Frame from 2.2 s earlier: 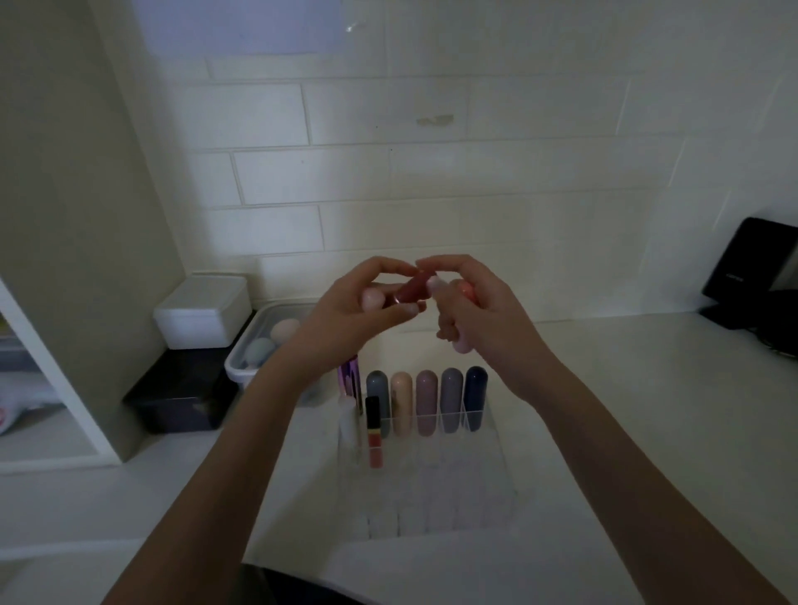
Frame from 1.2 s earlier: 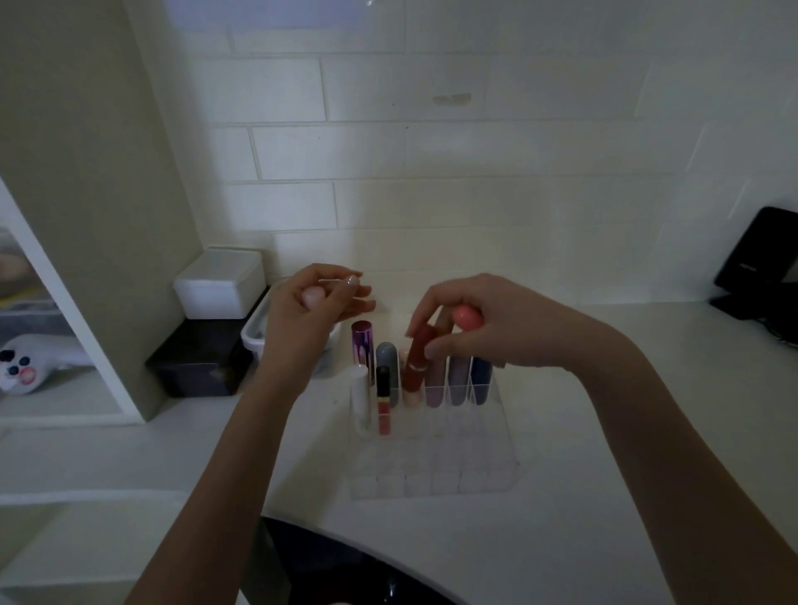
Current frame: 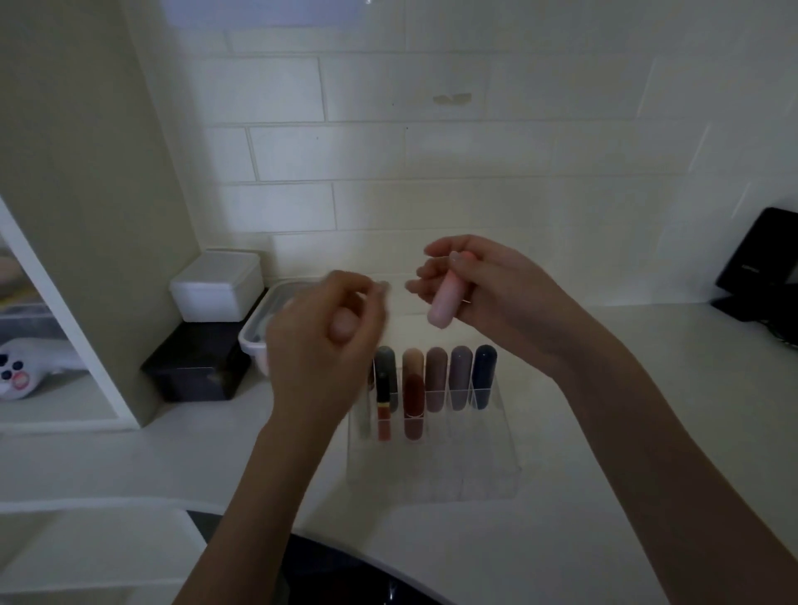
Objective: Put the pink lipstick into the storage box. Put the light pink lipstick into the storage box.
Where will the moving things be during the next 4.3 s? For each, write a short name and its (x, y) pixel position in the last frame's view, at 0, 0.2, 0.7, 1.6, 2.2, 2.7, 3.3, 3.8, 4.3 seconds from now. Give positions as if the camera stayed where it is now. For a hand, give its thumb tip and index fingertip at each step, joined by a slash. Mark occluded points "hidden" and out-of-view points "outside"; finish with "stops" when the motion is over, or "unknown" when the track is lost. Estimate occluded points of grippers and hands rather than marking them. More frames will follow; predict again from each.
coral pink lipstick: (450, 291) (440, 294) (437, 308) (437, 384) (434, 409) stops
light pink lipstick: (343, 326) (395, 355) (389, 367) (306, 339) hidden hidden hidden (383, 263) (415, 288)
white rounded lipstick: hidden hidden hidden hidden hidden hidden (398, 333) (407, 281) (429, 317)
left hand: (382, 282)/(381, 289) (456, 335)/(428, 295) (438, 347)/(453, 320) (330, 336)/(302, 280) (299, 310)/(313, 292) (395, 380)/(403, 373) (398, 338)/(412, 323) (425, 299)/(426, 205) (446, 341)/(444, 217)
right hand: (445, 265)/(421, 262) (440, 258)/(424, 269) (428, 260)/(424, 265) (413, 375)/(439, 356) (466, 278)/(461, 291) (438, 353)/(449, 377) (452, 325)/(439, 359) (420, 265)/(397, 231) (420, 266)/(420, 262)

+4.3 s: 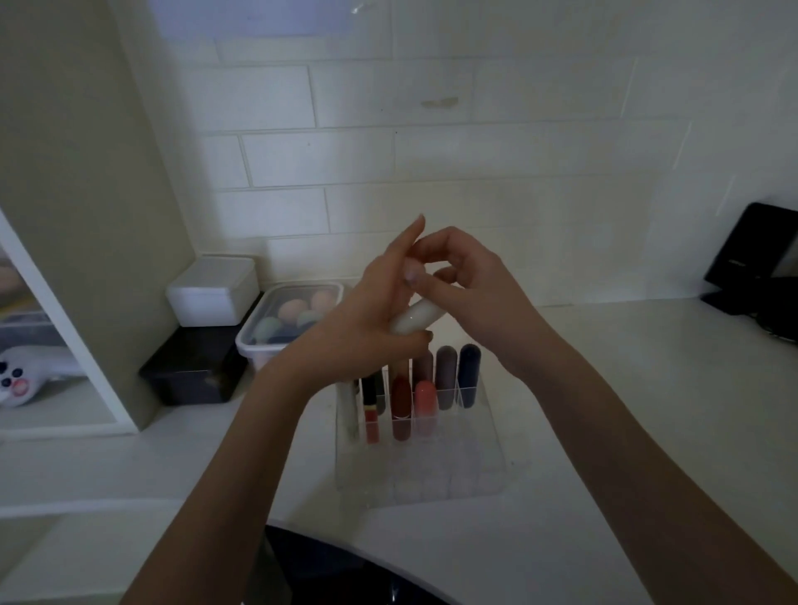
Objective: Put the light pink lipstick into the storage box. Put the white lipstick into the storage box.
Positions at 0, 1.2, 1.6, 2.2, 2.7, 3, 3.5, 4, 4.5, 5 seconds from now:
dark red lipstick: (400, 407) (400, 407) (400, 407) (400, 407) (400, 407) (400, 407) (400, 407) (400, 407) (400, 407) (404, 387)
coral pink lipstick: (425, 407) (425, 407) (425, 407) (425, 407) (425, 407) (425, 407) (425, 407) (425, 407) (425, 407) (428, 383)
light pink lipstick: (403, 287) (431, 301) (449, 341) (451, 389) (451, 410) (451, 410) (451, 410) (451, 410) (451, 410) (450, 388)
white rounded lipstick: (418, 316) (390, 308) (360, 340) (363, 357) (406, 340) (426, 345) (453, 344) (472, 385) (476, 406) (473, 385)
clear lipstick storage box: (419, 445) (419, 445) (419, 445) (419, 445) (419, 445) (419, 445) (419, 445) (419, 445) (419, 445) (424, 421)
black-capped lip gloss: (370, 408) (370, 408) (370, 408) (370, 408) (370, 408) (370, 408) (370, 408) (370, 408) (370, 408) (376, 386)
left hand: (435, 338)/(431, 218) (446, 336)/(417, 255) (403, 323)/(385, 297) (409, 336)/(388, 323) (427, 345)/(398, 286) (457, 377)/(415, 298) (451, 373)/(450, 344) (345, 388)/(338, 369) (354, 423)/(334, 445) (354, 394)/(345, 432)
right hand: (408, 266)/(408, 263) (428, 280)/(414, 270) (441, 332)/(431, 315) (445, 384)/(440, 365) (417, 312)/(406, 298) (420, 320)/(422, 307) (456, 323)/(443, 309) (460, 386)/(460, 366) (498, 393)/(518, 397) (489, 403)/(502, 425)

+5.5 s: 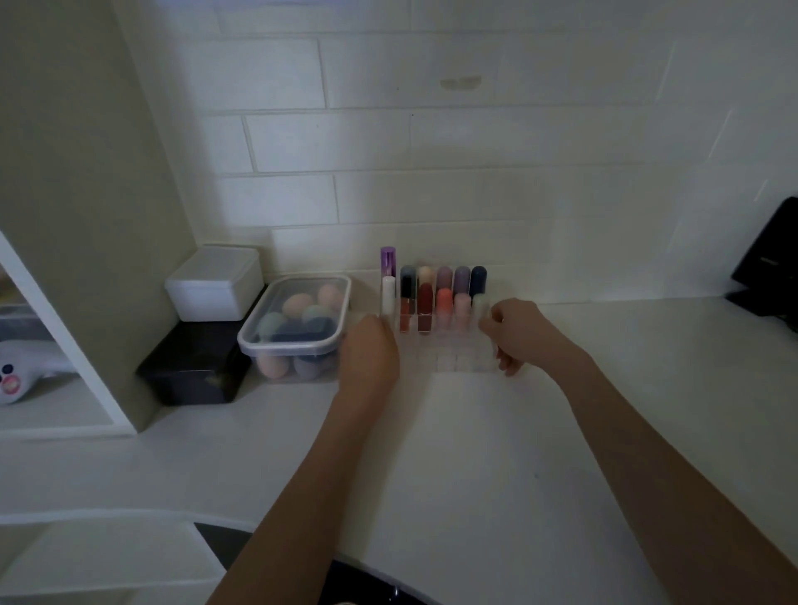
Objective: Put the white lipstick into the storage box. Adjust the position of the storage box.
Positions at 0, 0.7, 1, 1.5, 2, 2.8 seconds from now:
dark red lipstick: (425, 307) (395, 288) stops
coral pink lipstick: (444, 307) (412, 289) hidden hidden hidden (411, 289)
light pink lipstick: (461, 309) (428, 291) hidden hidden hidden (426, 292)
white rounded lipstick: (480, 311) (445, 293) hidden hidden hidden (443, 292)
clear lipstick storage box: (440, 331) (408, 309) stops
black-capped lip gloss: (405, 303) (377, 288) stops
left hand: (377, 324)/(379, 332) (430, 350)/(404, 306) (426, 348)/(405, 302) (425, 351)/(403, 303) (425, 350)/(403, 303) (412, 344)/(412, 289)
right hand: (485, 320)/(494, 337) (450, 270)/(464, 276) (382, 270)/(373, 259) (379, 271)/(373, 265) (384, 263)/(379, 260) (475, 289)/(464, 233)

